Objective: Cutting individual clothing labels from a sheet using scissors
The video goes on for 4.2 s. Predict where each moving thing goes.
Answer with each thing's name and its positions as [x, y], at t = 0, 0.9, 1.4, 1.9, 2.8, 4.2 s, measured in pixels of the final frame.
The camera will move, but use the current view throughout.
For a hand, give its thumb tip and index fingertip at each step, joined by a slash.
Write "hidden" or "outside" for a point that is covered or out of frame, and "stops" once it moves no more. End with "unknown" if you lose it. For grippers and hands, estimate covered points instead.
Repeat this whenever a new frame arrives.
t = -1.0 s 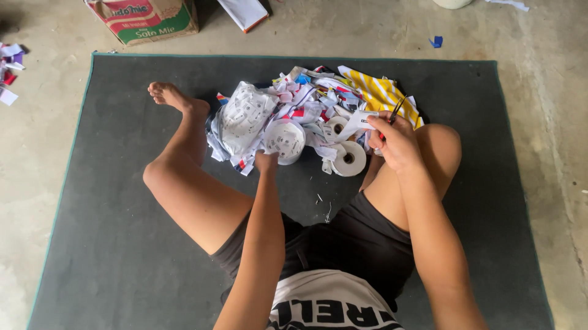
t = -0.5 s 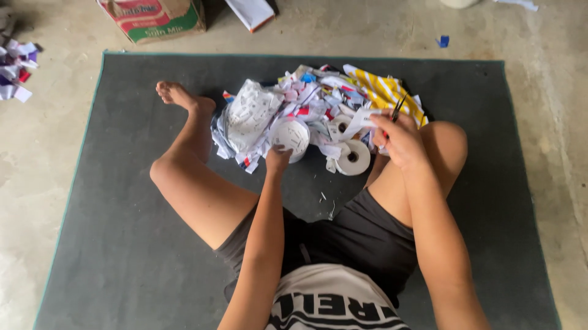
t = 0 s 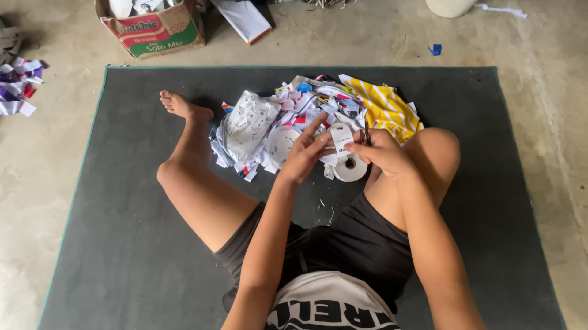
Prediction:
white printed label strip: [342, 139] [337, 150] [340, 152] [359, 168] [371, 134] [314, 152]
small black snip scissors: [367, 136] [360, 161] [364, 158] [377, 162] [383, 149] [383, 136]
left hand: [326, 137]/[324, 114] [339, 145]/[330, 115] [337, 144]/[332, 119] [355, 173]/[361, 142] [372, 145]/[364, 139] [302, 159]/[306, 156]
right hand: [347, 148]/[353, 143] [343, 174]/[354, 171] [345, 170]/[351, 166] [362, 178]/[367, 180] [357, 160]/[363, 157] [380, 131]/[377, 119]

